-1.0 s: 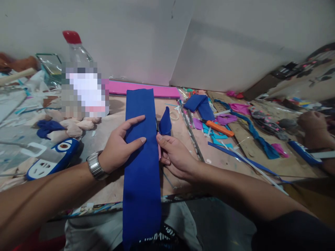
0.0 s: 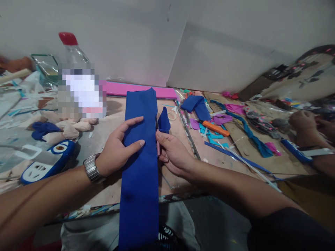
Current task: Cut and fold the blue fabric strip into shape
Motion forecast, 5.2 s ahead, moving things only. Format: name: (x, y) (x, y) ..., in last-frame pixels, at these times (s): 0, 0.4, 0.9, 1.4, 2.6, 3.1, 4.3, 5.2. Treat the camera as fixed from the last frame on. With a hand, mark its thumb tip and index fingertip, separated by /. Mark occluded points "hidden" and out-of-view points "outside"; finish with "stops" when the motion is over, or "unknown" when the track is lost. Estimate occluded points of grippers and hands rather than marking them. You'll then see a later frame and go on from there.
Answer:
left hand: (145, 140)/(142, 119) (141, 128)/(137, 113) (144, 135)/(142, 116) (138, 126)/(137, 114) (141, 130)/(139, 117) (141, 130)/(139, 117) (139, 127)/(138, 117) (140, 129)/(134, 114)
right hand: (156, 130)/(157, 144) (152, 134)/(153, 146) (153, 132)/(154, 143) (151, 133)/(153, 144) (154, 131)/(155, 143) (153, 132)/(153, 142) (155, 130)/(151, 134) (154, 129)/(154, 134)

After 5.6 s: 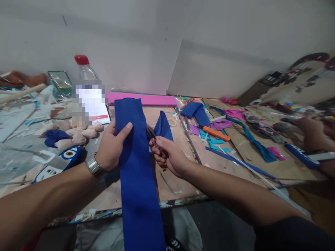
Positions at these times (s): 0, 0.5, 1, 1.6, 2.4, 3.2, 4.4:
blue fabric strip: (138, 172) (138, 174) (139, 175) (147, 181) (152, 191) (151, 184) (150, 184)
small pink thread snips: (154, 139) (156, 141) (159, 147) (158, 156) (157, 155) (156, 150) (152, 148)
left hand: (134, 123)/(129, 114) (134, 128)/(132, 119) (137, 127)/(132, 123) (135, 126)/(123, 115) (143, 131)/(149, 118) (133, 134)/(147, 120) (129, 141)/(147, 118)
right hand: (154, 139)/(151, 144) (156, 142)/(150, 151) (144, 159)/(156, 156) (150, 161)/(154, 161) (150, 159)/(150, 160) (147, 155)/(146, 151) (148, 151)/(142, 147)

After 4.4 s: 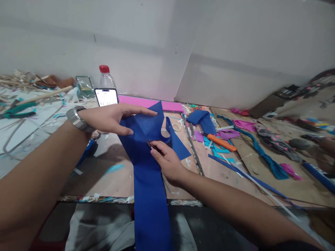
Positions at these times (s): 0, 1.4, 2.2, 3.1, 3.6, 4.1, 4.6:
blue fabric strip: (149, 178) (147, 181) (146, 182) stops
small pink thread snips: (154, 147) (149, 143) (149, 143) (148, 142) (148, 140) stops
left hand: (134, 137)/(152, 119) (135, 134)/(156, 114) (135, 134)/(156, 113) (135, 135)/(157, 113) (135, 133)/(156, 112) (135, 135)/(159, 115) (136, 136)/(159, 116)
right hand: (150, 149)/(146, 145) (148, 147)/(143, 149) (147, 146)/(142, 144) (146, 145)/(141, 142) (147, 145)/(141, 142) (145, 143)/(140, 142) (145, 142)/(140, 143)

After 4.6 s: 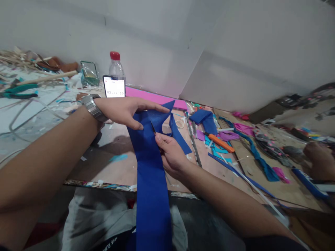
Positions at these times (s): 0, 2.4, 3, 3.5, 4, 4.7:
blue fabric strip: (152, 174) (158, 167) (163, 117) (164, 101) (160, 104) (160, 104)
blue fabric strip: hidden (176, 131) (140, 120) (127, 122) (121, 128) (125, 126)
small pink thread snips: (155, 132) hidden hidden (147, 97) (152, 111) (158, 115)
left hand: (145, 128)/(168, 111) (150, 104)/(164, 85) (105, 97)/(101, 75) (91, 87)/(84, 83) (81, 82)/(67, 80) (160, 142)/(163, 129)
right hand: (153, 135)/(146, 135) (155, 156)/(150, 146) unknown

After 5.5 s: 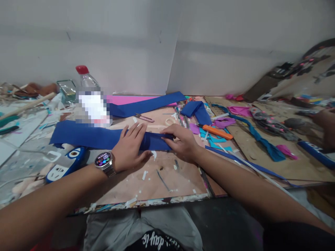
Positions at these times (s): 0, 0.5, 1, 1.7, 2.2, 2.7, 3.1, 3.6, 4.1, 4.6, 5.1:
blue fabric strip: (111, 138) (110, 133) (108, 134) (102, 141) (105, 146) stops
left hand: (149, 149)/(148, 125) (142, 142)/(148, 123) (136, 133)/(143, 122) (132, 140)/(131, 141) (145, 147)/(153, 137) (148, 157)/(158, 147) (147, 158)/(159, 145) (146, 158)/(159, 146) (148, 159)/(161, 148) (147, 159)/(159, 149) (151, 158)/(162, 147)
right hand: (163, 137)/(160, 133) (166, 132)/(166, 130) (163, 133)/(164, 124) (162, 140)/(161, 133) (160, 141)/(161, 140) (162, 139)/(163, 140) (160, 142)/(160, 141) (164, 141)/(159, 140) (162, 142)/(161, 140) (166, 141)/(159, 143) (170, 142)/(157, 143)

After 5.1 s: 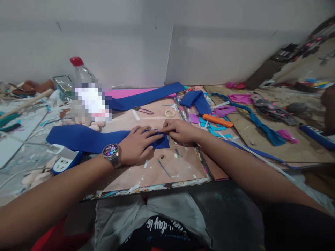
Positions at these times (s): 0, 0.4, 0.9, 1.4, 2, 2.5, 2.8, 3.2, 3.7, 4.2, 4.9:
left hand: (152, 148)/(162, 138) (153, 148)/(161, 139) (153, 148)/(161, 138) (155, 149)/(161, 136) (155, 149)/(161, 136) (157, 151)/(162, 139) stops

